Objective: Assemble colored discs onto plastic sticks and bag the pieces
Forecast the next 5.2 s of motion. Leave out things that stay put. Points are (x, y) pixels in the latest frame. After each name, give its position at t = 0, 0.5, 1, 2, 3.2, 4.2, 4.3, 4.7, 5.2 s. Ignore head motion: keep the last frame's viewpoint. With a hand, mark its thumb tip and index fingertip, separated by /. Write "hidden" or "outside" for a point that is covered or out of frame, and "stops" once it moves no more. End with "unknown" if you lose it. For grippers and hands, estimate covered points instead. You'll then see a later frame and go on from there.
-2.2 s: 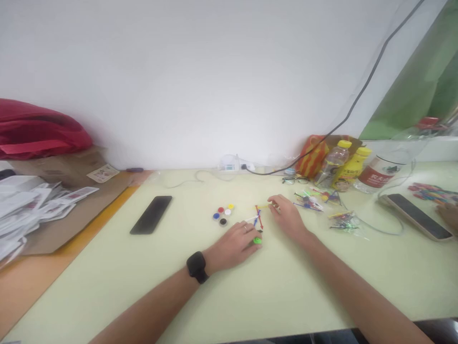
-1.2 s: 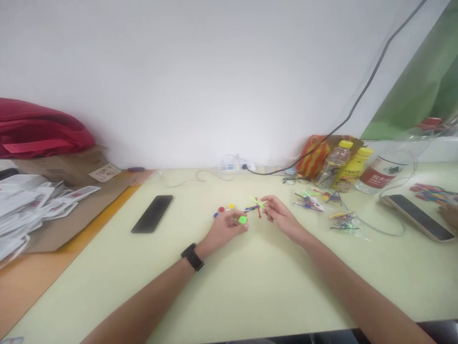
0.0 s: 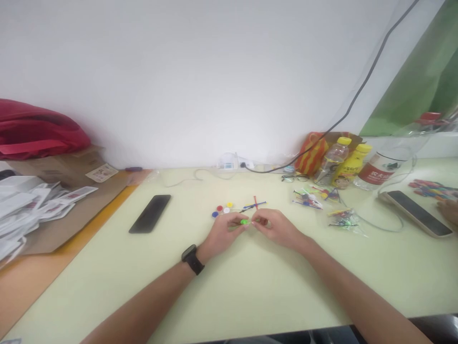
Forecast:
green disc: (244, 222) (247, 224) (246, 217) (246, 219) hidden (300, 208) stops
green plastic stick: (248, 222) (249, 223) (247, 223) (248, 221) hidden (300, 201) stops
white disc: (226, 210) (226, 210) hidden hidden hidden (229, 216) (234, 220) (247, 236) (242, 227)
left hand: (250, 226)/(251, 222) (252, 228)/(252, 227) (246, 220)/(245, 217) (246, 219)/(245, 216) (242, 221)/(245, 215) (233, 216)/(230, 215) (238, 221)/(233, 222) (255, 240)/(254, 240) (253, 233)/(252, 231)
right hand: (253, 224)/(254, 228) (252, 222)/(254, 225) (257, 211)/(252, 215) (261, 206)/(269, 230) (268, 215)/(267, 214) (257, 222)/(249, 217) (257, 221)/(249, 216) (261, 212)/(257, 213) (261, 203)/(261, 203)

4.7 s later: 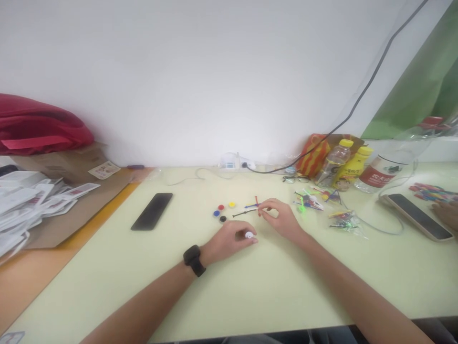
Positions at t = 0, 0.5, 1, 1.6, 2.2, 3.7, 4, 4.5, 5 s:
white disc: (249, 235) (244, 226) (246, 220) (245, 220) (250, 222) (246, 217) stops
white plastic stick: (256, 210) (254, 205) (242, 220) (241, 223) (250, 226) (247, 218) stops
left hand: (257, 239)/(256, 239) (255, 232)/(253, 230) (254, 229)/(256, 219) (251, 223)/(254, 220) (251, 223)/(257, 221) (248, 216)/(247, 213) stops
right hand: (262, 212)/(259, 213) (264, 203)/(263, 202) (257, 218)/(256, 217) (255, 221)/(253, 219) (256, 215)/(256, 215) (269, 199)/(271, 214) (254, 215)/(251, 212) (255, 214)/(254, 196) (253, 216)/(257, 218)

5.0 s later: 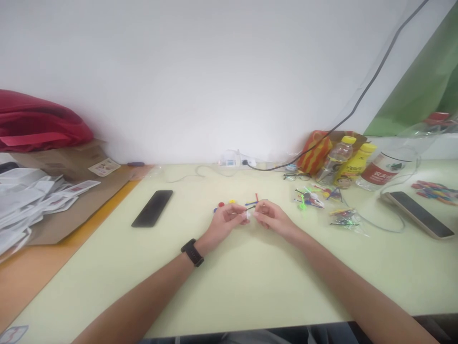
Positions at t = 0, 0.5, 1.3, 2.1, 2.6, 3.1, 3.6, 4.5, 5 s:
white plastic stick: (250, 217) (256, 223) hidden (298, 207) stops
red disc: (221, 204) (221, 204) (221, 204) (222, 204) (222, 205) (233, 208) (244, 224) (245, 219) (242, 215)
red plastic stick: (257, 199) (257, 199) (257, 199) (253, 202) (253, 203) (252, 203) (254, 205) (256, 201) (245, 214)
left hand: (249, 215)/(248, 212) (253, 224)/(252, 221) (246, 218)/(248, 220) (225, 210)/(232, 203) (225, 207)/(230, 204) (239, 210)/(240, 207) (251, 230)/(253, 227) (251, 226)/(251, 219) (250, 223)/(249, 212)
right hand: (254, 213)/(258, 215) (253, 218)/(252, 212) (289, 210)/(278, 208) (259, 219)/(253, 206) (259, 220)/(253, 209) (258, 221)/(253, 210) (260, 215)/(253, 210) (266, 202)/(263, 202) (257, 208)/(256, 212)

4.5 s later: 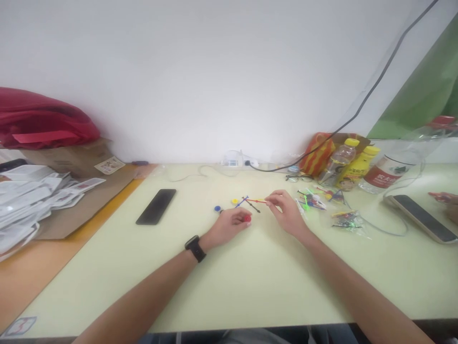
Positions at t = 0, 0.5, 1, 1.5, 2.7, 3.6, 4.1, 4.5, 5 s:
red disc: (248, 218) (245, 214) (246, 216) (249, 218) (248, 213) (251, 215) (258, 215) (282, 201) hidden
red plastic stick: (259, 201) (249, 212) (247, 216) (246, 224) (253, 217) (254, 221) (261, 220) (282, 201) hidden
left hand: (253, 225)/(253, 219) (252, 222)/(251, 212) (251, 218)/(250, 213) (251, 218)/(252, 220) (249, 214)/(248, 210) (251, 217)/(250, 213) (253, 223)/(252, 214) (232, 206)/(237, 203) (218, 207)/(222, 201)
right hand: (268, 202)/(265, 202) (259, 208)/(259, 212) (257, 217)/(252, 217) (256, 213)/(255, 215) (263, 209)/(272, 231) (257, 210)/(256, 211) (258, 212)/(255, 210) (284, 206)/(282, 202) (270, 210)/(266, 206)

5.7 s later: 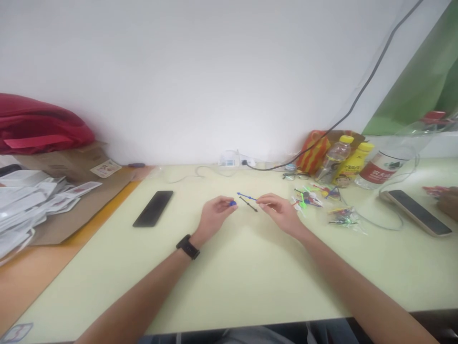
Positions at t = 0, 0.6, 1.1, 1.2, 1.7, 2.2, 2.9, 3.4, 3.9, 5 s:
blue disc: (233, 204) (240, 210) (244, 216) (244, 216) (244, 220) (247, 216) (246, 214) (247, 212) (249, 218) (280, 207)
blue plastic stick: (248, 197) (236, 213) (241, 216) (241, 216) (244, 220) (247, 219) (245, 215) (247, 214) (250, 221) (279, 205)
yellow disc: (231, 201) (231, 201) (231, 201) (231, 201) (231, 201) (231, 201) (231, 201) (231, 201) (231, 201) (236, 209)
left hand: (238, 208)/(234, 203) (245, 214)/(242, 211) (248, 221)/(249, 218) (248, 221)/(249, 218) (248, 223)/(245, 225) (248, 219)/(247, 217) (246, 216)/(246, 213) (246, 217)/(245, 207) (250, 223)/(250, 217) (238, 217)/(239, 209)
right hand: (260, 205)/(255, 204) (253, 215)/(249, 217) (255, 215)/(250, 216) (254, 215)/(250, 214) (253, 216)/(253, 221) (257, 208)/(255, 198) (258, 206)/(267, 225) (253, 214)/(256, 216) (250, 217)/(253, 216) (257, 221)/(247, 210)

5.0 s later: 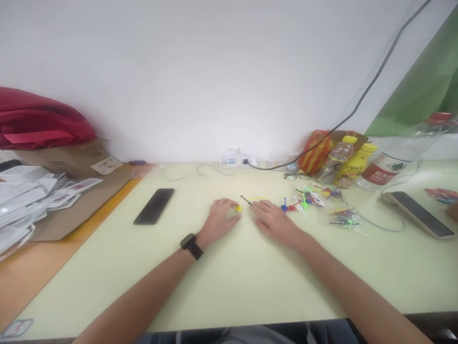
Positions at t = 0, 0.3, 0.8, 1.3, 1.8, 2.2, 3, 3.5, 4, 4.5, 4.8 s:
yellow disc: (238, 208) (240, 212) (238, 209) (241, 208) (246, 212) (246, 213) (246, 217) (250, 213) stops
yellow plastic stick: (258, 198) (258, 198) (257, 201) (255, 204) (243, 214) (243, 216) (248, 218) (251, 219) (250, 213) (253, 210) (250, 214)
black plastic stick: (247, 201) (252, 209) (252, 203) stops
left hand: (239, 216)/(241, 208) (241, 217)/(242, 212) (238, 212)/(238, 208) (245, 214)/(244, 207) (251, 218)/(252, 214) (251, 219)/(252, 216) (251, 221)/(251, 220) (249, 215)/(250, 211) (249, 213)/(249, 210) (251, 220)/(251, 212) (249, 214)/(247, 210)
right hand: (259, 220)/(249, 209) (257, 221)/(249, 215) (259, 213)/(255, 208) (265, 203)/(260, 202) (253, 216)/(250, 213) (255, 217)/(251, 215) (253, 215)/(252, 218) (259, 210)/(254, 197) (262, 204)/(271, 225) (253, 215)/(255, 212) (266, 203)/(272, 222)

